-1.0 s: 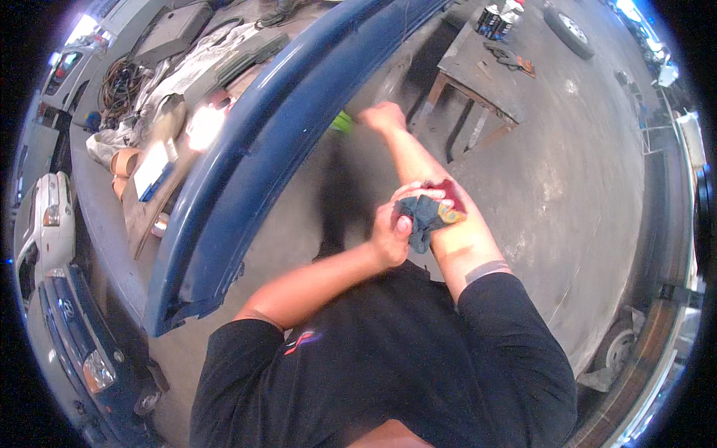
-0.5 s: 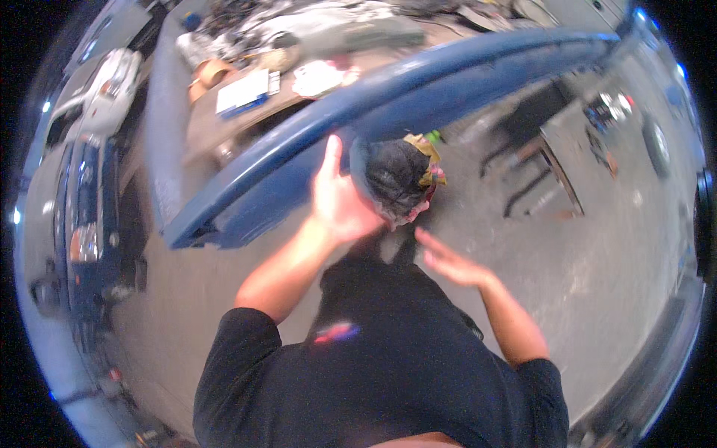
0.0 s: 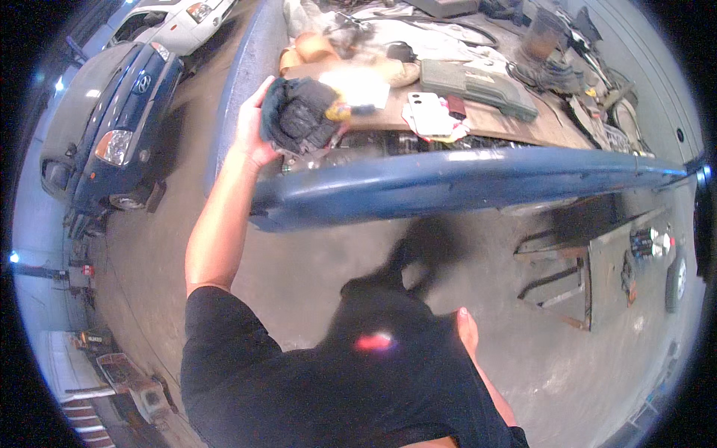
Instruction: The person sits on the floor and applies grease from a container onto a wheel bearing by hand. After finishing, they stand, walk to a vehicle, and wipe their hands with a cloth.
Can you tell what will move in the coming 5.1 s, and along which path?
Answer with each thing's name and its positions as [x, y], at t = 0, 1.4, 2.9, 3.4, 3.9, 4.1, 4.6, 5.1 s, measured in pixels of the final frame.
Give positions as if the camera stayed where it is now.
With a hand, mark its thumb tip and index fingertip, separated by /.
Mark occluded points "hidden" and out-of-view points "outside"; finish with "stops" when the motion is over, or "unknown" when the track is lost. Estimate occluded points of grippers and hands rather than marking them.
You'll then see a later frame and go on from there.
left hand: [278, 80]/[307, 84] [284, 111]/[354, 138] [396, 278]/[396, 268] [406, 268]/[396, 266] [405, 277]/[416, 270] [392, 281]/[396, 269] [402, 300]/[416, 282] [442, 246]/[466, 221]
right hand: [452, 317]/[446, 316] [462, 378]/[455, 382] [419, 337]/[412, 339] [414, 361]/[410, 359] [403, 350]/[401, 350] [404, 354]/[403, 353] [427, 349]/[427, 348] [460, 341]/[461, 341]

